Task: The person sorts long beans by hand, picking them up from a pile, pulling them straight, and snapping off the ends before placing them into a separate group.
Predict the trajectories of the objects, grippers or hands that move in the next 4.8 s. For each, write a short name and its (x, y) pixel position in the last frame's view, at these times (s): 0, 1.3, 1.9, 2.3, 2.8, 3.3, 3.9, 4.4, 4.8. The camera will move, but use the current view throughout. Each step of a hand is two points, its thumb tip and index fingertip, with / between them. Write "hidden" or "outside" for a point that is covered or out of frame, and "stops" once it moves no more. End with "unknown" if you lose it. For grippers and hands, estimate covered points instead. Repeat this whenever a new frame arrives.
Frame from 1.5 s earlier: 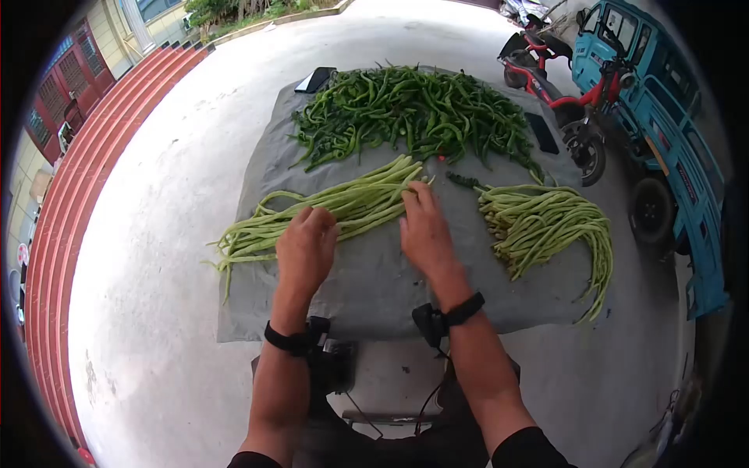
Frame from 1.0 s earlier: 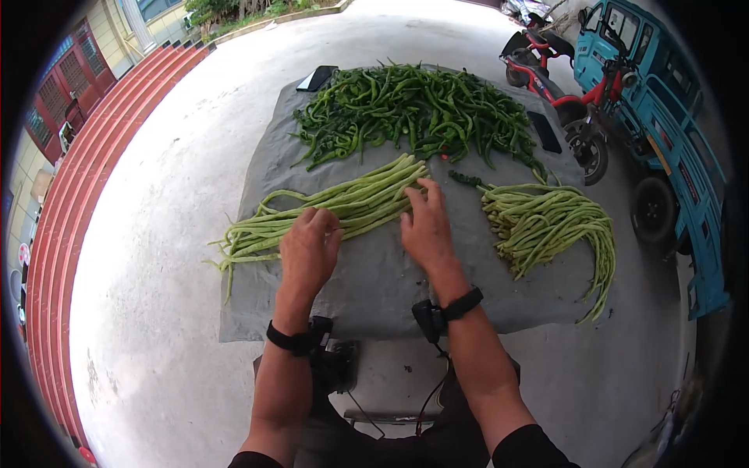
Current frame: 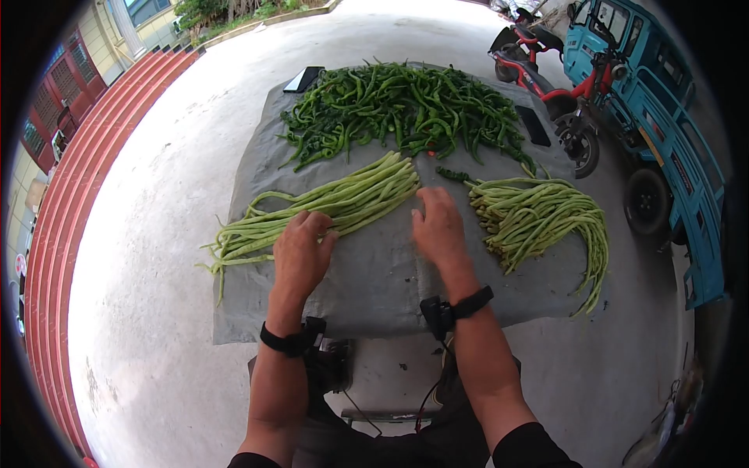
dark green chili pepper: (453, 174) (451, 174) (454, 158) stops
long green bean: hidden hidden hidden hidden hidden (546, 227) (548, 222) (528, 206) (506, 206)
left hand: (332, 234)/(326, 226) (350, 241)/(346, 229) (353, 240)/(349, 228) (361, 243)/(358, 229) (377, 245)/(374, 233) (386, 250)/(384, 238) (385, 251)/(382, 238) (389, 252)/(388, 239) (410, 262)/(411, 249)
right hand: (416, 211)/(420, 195) (440, 203)/(452, 189) (436, 209)/(446, 194) (436, 225)/(441, 211) (526, 224)/(530, 225) (531, 232)/(545, 227) (531, 228)/(542, 215) (494, 217)/(503, 205) (478, 214)/(482, 205)

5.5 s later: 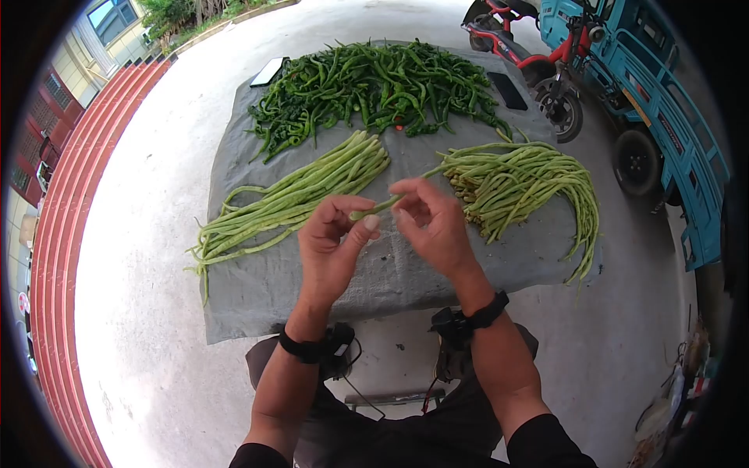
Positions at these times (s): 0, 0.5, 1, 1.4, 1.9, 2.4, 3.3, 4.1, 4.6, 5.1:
long green bean: (424, 175) (411, 199) (398, 209) (425, 183) (384, 184) (351, 183) (320, 202) (300, 198) stops
left hand: (375, 220)/(368, 205) (364, 219)/(354, 196) (391, 244)/(392, 220) (366, 218)/(362, 212) (328, 212)/(328, 199) (284, 211)/(282, 205) (274, 225)/(270, 223) (246, 220)/(243, 218) (239, 221)/(237, 216) (236, 225)/(236, 218)
right hand: (398, 211)/(397, 194) (380, 216)/(380, 203) (406, 197)/(392, 195) (523, 146)/(497, 140) (503, 156)/(490, 152) (473, 157)/(461, 157) (417, 166)/(408, 168) (385, 172)/(378, 165) (378, 174)/(378, 167) (378, 175)/(379, 166)

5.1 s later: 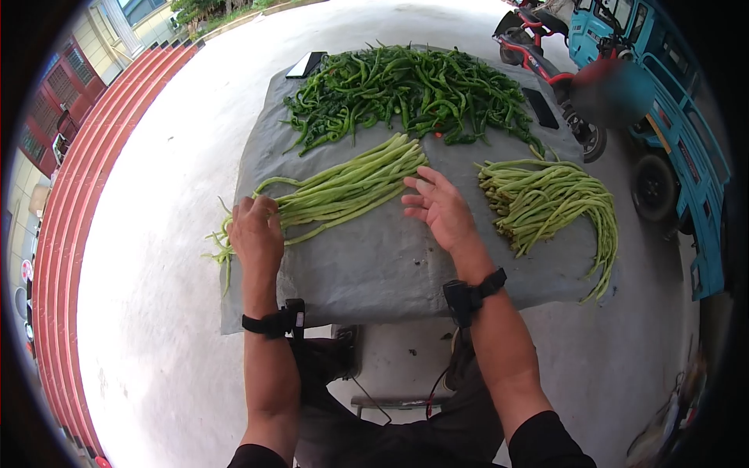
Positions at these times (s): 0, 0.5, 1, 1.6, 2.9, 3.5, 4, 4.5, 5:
left hand: (269, 215)/(270, 208) (280, 216)/(284, 200) (277, 217)/(279, 200) (273, 215)/(276, 206) (268, 214)/(277, 201) (295, 205)/(296, 198) (311, 204)/(311, 197) (313, 203)/(313, 197) (317, 202)/(317, 198)
right hand: (422, 180)/(419, 170) (421, 183)/(416, 174) (426, 182)/(418, 175) (425, 182)/(417, 178) (428, 181)/(419, 180) (467, 173)/(459, 168) (530, 189)/(529, 184) (573, 206)/(573, 197) (560, 209)/(557, 199)

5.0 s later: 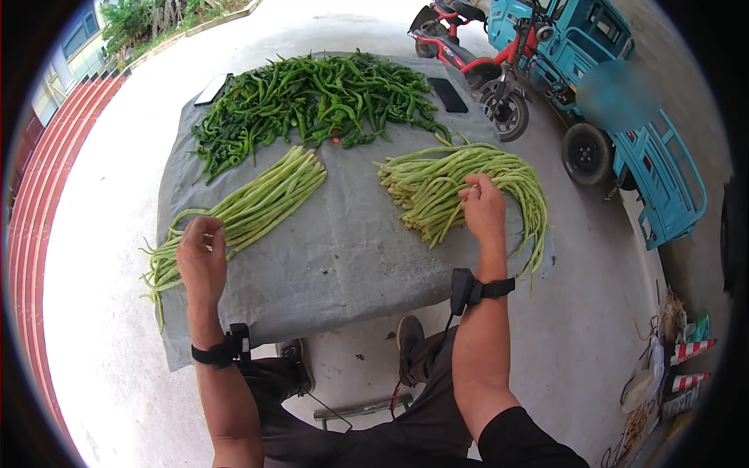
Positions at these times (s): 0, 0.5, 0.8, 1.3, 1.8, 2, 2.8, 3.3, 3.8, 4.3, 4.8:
long green bean with brown blemish: (470, 190) (463, 190) (467, 184) (423, 178) (365, 194) (358, 197) (345, 209) (340, 214) (328, 222) (305, 235) (309, 239)
left hand: (218, 229)/(217, 226) (221, 229)/(221, 225) (222, 229)/(222, 225) (241, 231)/(240, 228) (301, 247)/(297, 227) (296, 243)/(294, 228) (273, 227)/(280, 218) (281, 232)/(282, 229) (295, 255)/(302, 222) (309, 250)/(318, 242) (317, 254)/(320, 245)
right hand: (472, 192)/(467, 182) (457, 194)/(452, 187) (461, 185)/(455, 171) (370, 198)/(373, 182) (318, 223)/(317, 211) (314, 227)/(312, 215) (305, 232)/(303, 221) (301, 238)/(302, 225) (291, 241)/(291, 229) (306, 218)/(311, 215) (333, 192)/(336, 192)

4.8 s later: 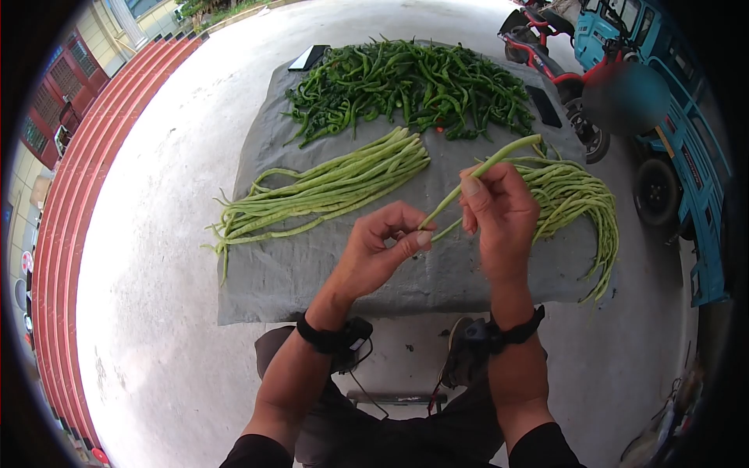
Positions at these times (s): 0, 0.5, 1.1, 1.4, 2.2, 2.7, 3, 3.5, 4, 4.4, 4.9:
long green bean with brown blemish: (426, 221) (428, 222) (427, 216) (427, 216) (424, 215) (425, 213) (424, 214) (424, 219) (426, 194) (424, 193) (424, 185)
left hand: (427, 237)/(430, 229) (428, 236)/(433, 225) (424, 228)/(427, 223) (423, 228)/(423, 224) (423, 227)/(418, 225) (419, 222)/(418, 224) (420, 223)/(419, 225) (427, 235)/(424, 232) (398, 213)/(393, 208) (379, 210)/(376, 204) (351, 203)/(347, 195)
right hand: (466, 180)/(466, 180) (493, 169)/(486, 172) (507, 167)/(494, 164) (507, 168)/(491, 160) (504, 171)/(491, 173) (488, 175)/(479, 177) (486, 175)/(480, 179) (512, 169)/(504, 171) (543, 168)/(533, 167) (547, 171)/(539, 170) (550, 173)/(543, 176)

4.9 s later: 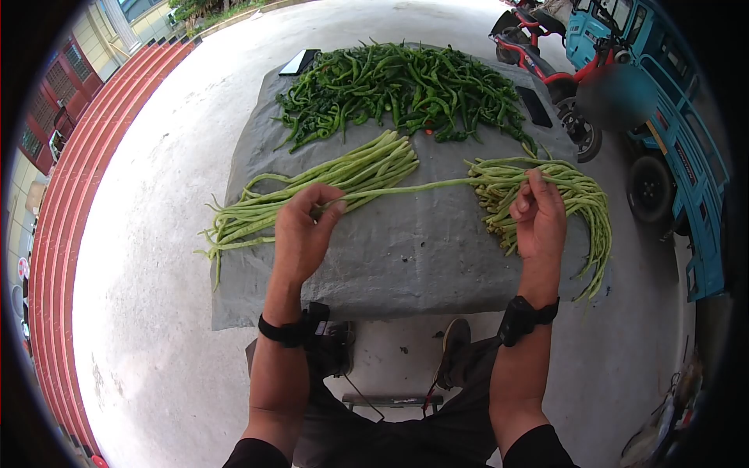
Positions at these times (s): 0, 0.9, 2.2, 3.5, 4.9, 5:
long green bean with brown blemish: (412, 188) (416, 190) (419, 185) (432, 191) (465, 201) (464, 202)
left hand: (340, 207)/(335, 199) (331, 208)/(328, 201) (314, 204)/(310, 195) (379, 209)/(371, 210) (429, 243)/(431, 232) (430, 242)/(429, 233)
right hand: (539, 173)/(532, 176) (552, 176)/(548, 180) (561, 178)/(556, 184) (554, 175)/(545, 175) (581, 183)/(569, 178) (583, 182)/(573, 178)

